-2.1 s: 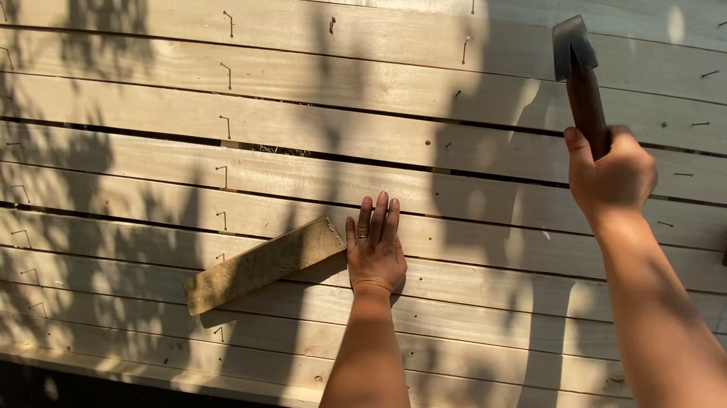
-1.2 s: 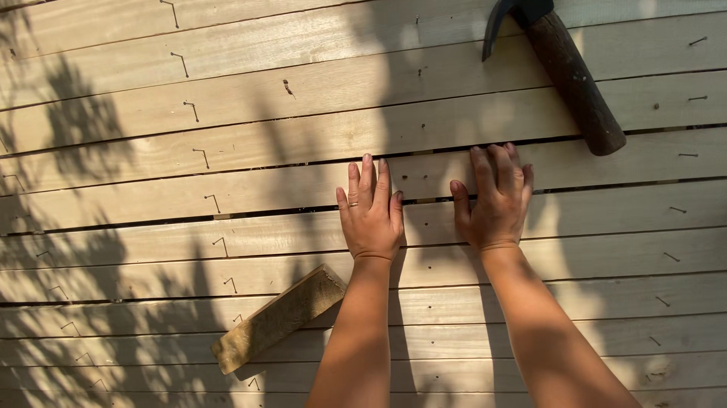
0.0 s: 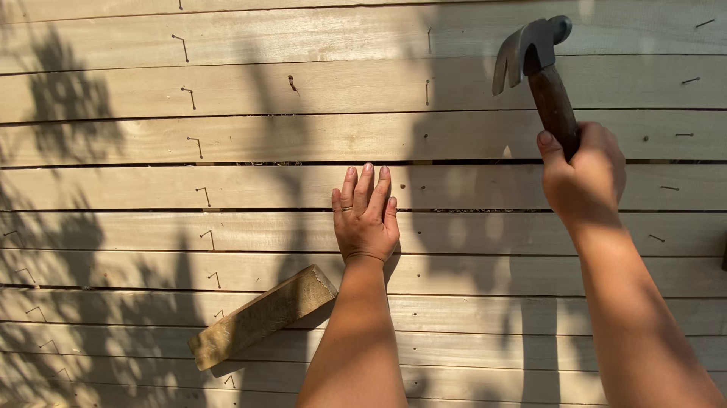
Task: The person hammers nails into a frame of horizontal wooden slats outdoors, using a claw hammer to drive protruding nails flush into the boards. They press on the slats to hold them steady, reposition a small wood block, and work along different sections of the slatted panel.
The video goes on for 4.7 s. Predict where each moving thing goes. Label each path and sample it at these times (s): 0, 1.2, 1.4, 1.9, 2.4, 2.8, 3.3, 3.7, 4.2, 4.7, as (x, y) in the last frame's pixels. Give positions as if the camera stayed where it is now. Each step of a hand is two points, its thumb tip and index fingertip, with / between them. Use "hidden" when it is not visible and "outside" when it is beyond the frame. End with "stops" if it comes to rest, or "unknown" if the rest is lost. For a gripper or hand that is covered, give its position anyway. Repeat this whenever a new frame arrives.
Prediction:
claw hammer: (549, 93) (474, 225) (532, 159) (593, 9) (593, 9) (593, 9) (593, 9) (593, 9) (583, 10) (473, 199)
left hand: (392, 199)/(388, 170) (392, 198)/(389, 178) (391, 200)/(386, 177) (391, 200)/(386, 179) (404, 152)/(396, 121) (399, 157)/(395, 129) (400, 161)/(398, 124) (404, 153)/(399, 123) (400, 148)/(400, 117) (392, 159)/(398, 122)
right hand: (545, 136)/(564, 143) (473, 256)/(488, 260) (522, 199)/(536, 211) (487, 132)/(503, 93) (480, 143)/(492, 117) (479, 143)/(489, 118) (481, 144)/(491, 120) (483, 146)/(491, 120) (579, 83)/(607, 89) (487, 241)/(497, 249)

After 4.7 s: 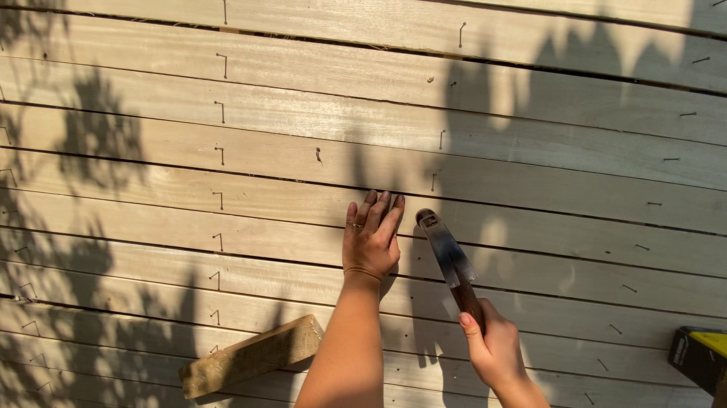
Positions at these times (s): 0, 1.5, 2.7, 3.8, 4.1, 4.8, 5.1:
claw hammer: (459, 278) (504, 225) (496, 229) (591, 141) stops
small wood block: (252, 357) (252, 357) (270, 141) (266, 119) stops
left hand: (392, 227)/(402, 198) (345, 295)/(335, 270) (354, 168)/(374, 119) (415, 96)/(398, 43) (421, 109)/(405, 60) (407, 139)/(403, 97) (399, 144)/(393, 103)
right hand: (466, 316)/(473, 321) (467, 260)/(466, 269) (463, 264)/(461, 271) (475, 107)/(509, 59) (475, 108)/(511, 61) (456, 140)/(495, 97) (456, 144)/(491, 102)

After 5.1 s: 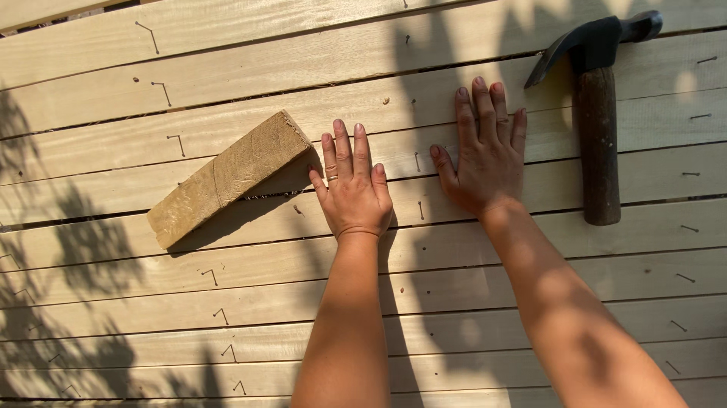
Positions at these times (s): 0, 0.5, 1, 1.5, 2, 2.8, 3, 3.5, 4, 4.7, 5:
claw hammer: (598, 109) (594, 99) (470, 260) (474, 226) (474, 240) (571, 71) (571, 71) (571, 71) (571, 71) (529, 165) (478, 173)
left hand: (377, 164)/(358, 124) (377, 165)/(362, 122) (380, 159)/(366, 118) (381, 158)/(369, 116) (378, 161)/(366, 117) (388, 165)/(369, 125) (390, 161)/(373, 115) (389, 118)/(361, 74) (388, 117)/(360, 71) (380, 114)/(365, 69) (380, 113)/(367, 68)
right hand: (438, 149)/(463, 94) (568, 148)/(593, 151) (463, 287)/(485, 275) (470, 273)/(488, 263) (471, 276)/(490, 257) (435, 106)/(448, 61) (438, 105)/(444, 63) (436, 103)/(442, 71) (437, 101)/(442, 70) (530, 210)/(515, 212) (479, 218)/(484, 233)

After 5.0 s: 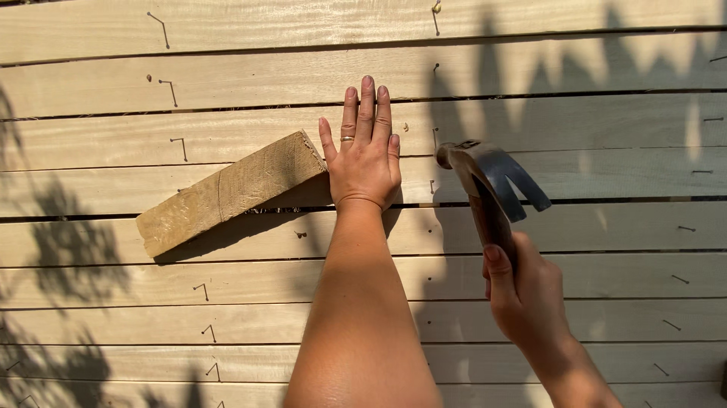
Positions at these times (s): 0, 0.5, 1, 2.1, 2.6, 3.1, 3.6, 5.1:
claw hammer: (491, 206) (495, 243) (557, 156) (607, 58) stops
left hand: (395, 134)/(387, 88) (393, 137)/(387, 89) (396, 135)/(389, 89) (395, 102)/(371, 47) (396, 92)/(377, 39) (399, 86)/(389, 32) stops
right hand: (491, 253)/(492, 266) (476, 262)/(479, 262) (543, 192)/(560, 198) (471, 106)/(476, 55) (448, 82)/(465, 26) (449, 71)/(466, 20) (450, 68)/(467, 17) (445, 67)/(463, 19)

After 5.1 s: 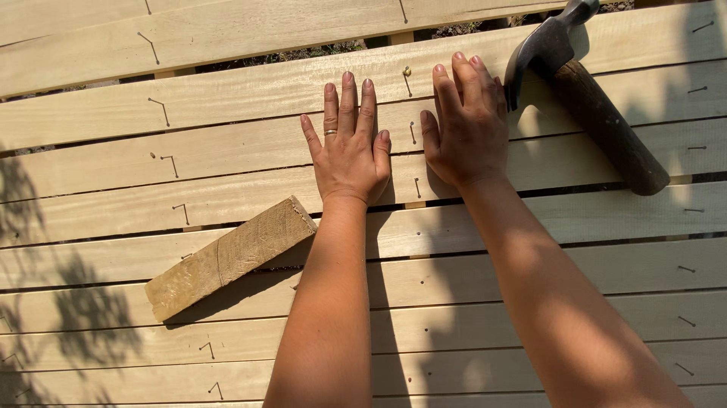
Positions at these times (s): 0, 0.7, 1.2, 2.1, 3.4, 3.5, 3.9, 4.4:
claw hammer: (582, 93) (582, 93) (582, 93) (582, 93) (582, 93) (582, 93) (581, 94) (568, 287)
left hand: (383, 132)/(368, 81) (388, 130)/(373, 79) (389, 136)/(374, 86) (391, 139)/(376, 88) (390, 129)/(377, 80) (391, 130)/(378, 81) (393, 136)/(380, 86) (388, 135)/(383, 90)
right hand: (425, 112)/(436, 68) (423, 112)/(439, 63) (417, 114)/(436, 59) (421, 122)/(440, 69) (415, 110)/(434, 57) (416, 111)/(433, 62) (570, 128)/(615, 100) (526, 291)/(511, 269)

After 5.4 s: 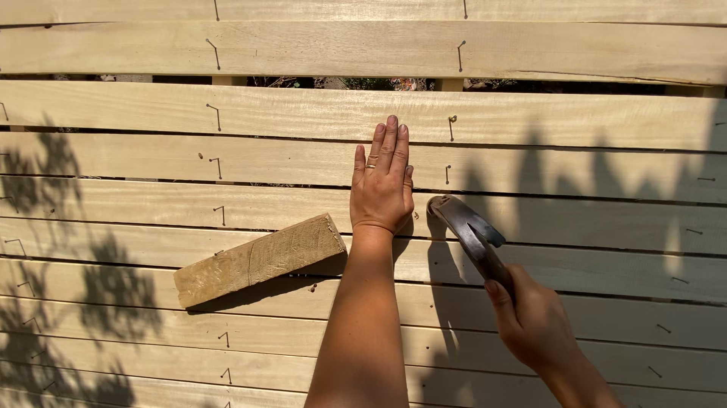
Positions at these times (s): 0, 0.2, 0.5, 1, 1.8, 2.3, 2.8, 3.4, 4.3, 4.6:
claw hammer: (483, 252) (554, 228) (549, 221) (549, 221) hidden hidden hidden hidden hidden hidden
left hand: (410, 164)/(406, 122) (410, 162)/(406, 119) (412, 157)/(409, 114) (422, 165)/(410, 117) (425, 374)/(410, 341) outside outside outside outside outside
right hand: (494, 285)/(501, 284) (540, 258)/(563, 253) (495, 277)/(521, 251) (462, 293)/(481, 260) unknown

